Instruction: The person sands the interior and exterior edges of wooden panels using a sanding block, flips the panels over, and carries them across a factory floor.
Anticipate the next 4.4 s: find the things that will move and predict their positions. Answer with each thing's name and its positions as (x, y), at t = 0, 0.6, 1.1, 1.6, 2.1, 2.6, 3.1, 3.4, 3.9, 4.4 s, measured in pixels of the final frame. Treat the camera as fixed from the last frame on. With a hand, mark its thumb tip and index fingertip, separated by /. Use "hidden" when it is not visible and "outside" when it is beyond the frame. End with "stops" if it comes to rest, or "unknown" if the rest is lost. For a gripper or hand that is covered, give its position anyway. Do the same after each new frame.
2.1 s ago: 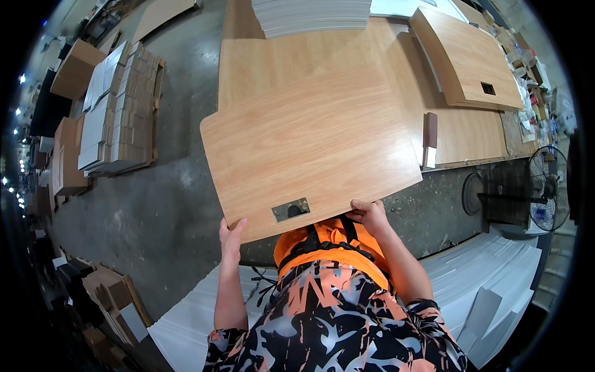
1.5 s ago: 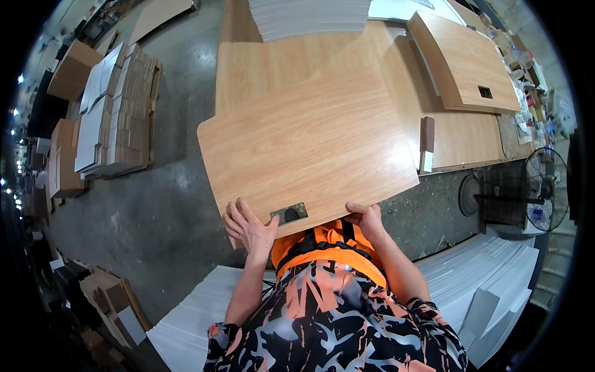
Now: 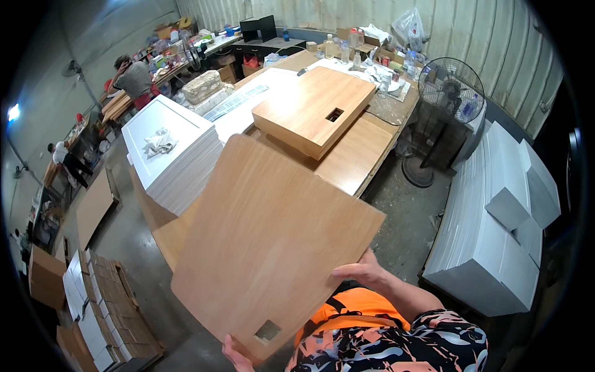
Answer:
wooden panel with rectangular cutout: (270, 244) (297, 155) (310, 125) (314, 99) (203, 123) (168, 0) (235, 178) (265, 115) (310, 108) (305, 120)
left hand: (226, 338)/(232, 329) (250, 286)/(241, 282) (261, 226)/(239, 220) (266, 198)/(250, 195) (245, 180)/(261, 170) (278, 185)/(299, 175) (280, 189)/(302, 181) (275, 191)/(287, 189) (286, 173)/(282, 182) (279, 162)/(273, 169)
right hand: (335, 271)/(333, 242) (402, 175)/(390, 148) (434, 128)/(418, 114) (425, 91)/(412, 87) outside outside (334, 14)/outside (345, 31)/(330, 25) (362, 74)/(355, 74) (356, 96)/(350, 98)

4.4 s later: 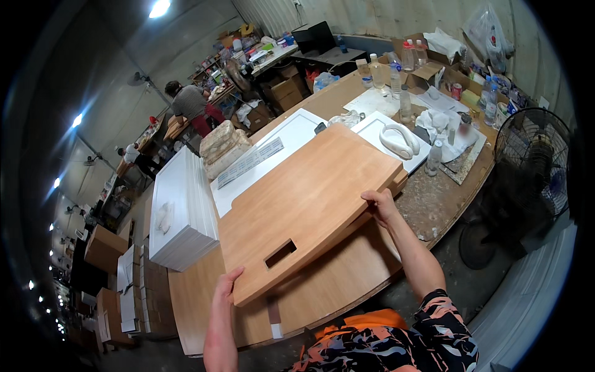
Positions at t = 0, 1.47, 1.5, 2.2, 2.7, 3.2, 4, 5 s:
wooden panel with rectangular cutout: (305, 205) (310, 199) (310, 199) (316, 199) (316, 199) (316, 199) (315, 199) (321, 215)
stack of wooden panels: (395, 184) (395, 184) (395, 184) (395, 184) (395, 184) (395, 184) (313, 203) (315, 217)
brown and white sanding block: (274, 316) (274, 316) (274, 316) (284, 313) (351, 277) (429, 215) (424, 223) (424, 223)
left hand: (241, 267)/(244, 266) (266, 267)/(262, 270) (265, 267)/(263, 271) (295, 322)/(286, 326) (353, 299)/(344, 293) (274, 301)/(263, 299) (259, 267)/(269, 264) (263, 291)/(270, 282)
right hand: (364, 193)/(361, 188) (397, 169)/(407, 165) (397, 169)/(407, 165) (353, 273)/(353, 263) (353, 285)/(353, 281) (427, 216)/(434, 218) (393, 166)/(399, 166) (408, 194)/(410, 199)

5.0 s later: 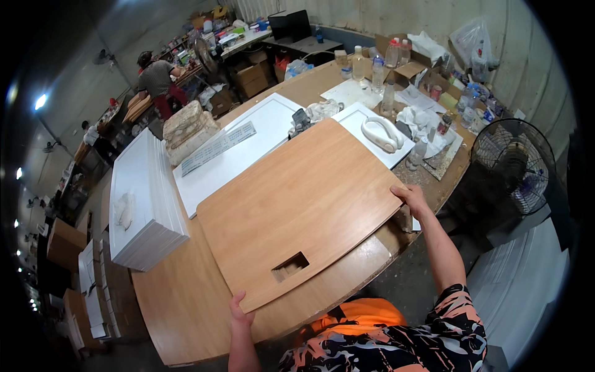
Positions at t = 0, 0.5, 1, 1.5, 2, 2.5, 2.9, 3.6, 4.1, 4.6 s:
wooden panel with rectangular cutout: (297, 206) (300, 215) (308, 229) (309, 232) (305, 274) (256, 342) outside outside (130, 347) (114, 306)
stack of wooden panels: (297, 209) (301, 219) (309, 234) (310, 236) (305, 275) (260, 335) (220, 367) outside (137, 345) (121, 306)
left hand: (241, 292)/(246, 281) (220, 260)/(236, 253) (223, 277)/(238, 272) (214, 260)/(229, 252) (220, 342)/(230, 328) unknown
right hand: (392, 187)/(393, 192) (380, 187)/(379, 190) (388, 199)/(382, 206) (382, 182)/(369, 193) (380, 218)/(365, 220) (280, 284)/(269, 278) (197, 337)/(196, 330) (133, 346)/(135, 342) (119, 326)/(122, 319) (109, 286)/(113, 280)

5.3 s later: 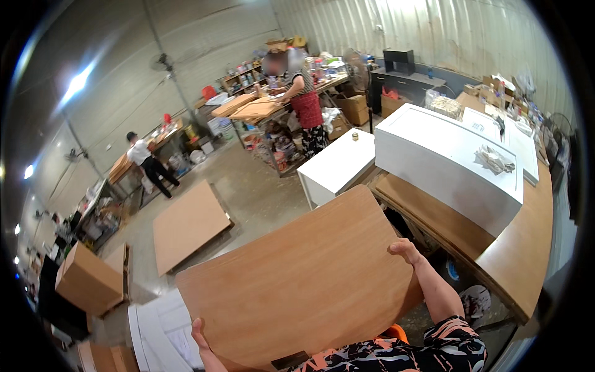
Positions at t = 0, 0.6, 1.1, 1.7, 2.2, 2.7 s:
wooden panel with rectangular cutout: (302, 286) (287, 203) (297, 174) (316, 173) (330, 182) (339, 177)
stack of wooden panels: (302, 286) (287, 203) (297, 174) (316, 173) (330, 182) (339, 177)
left hand: (196, 322)/(207, 305) (203, 212)/(215, 209) (237, 164)/(249, 168) (275, 149)/(282, 156) (298, 155)/(304, 163) (310, 151)/(315, 158)
right hand: (391, 246)/(383, 245) (359, 195)/(357, 198) (362, 184)/(359, 187) (369, 196)/(366, 199) (377, 210)/(377, 212) (380, 205)/(381, 205)

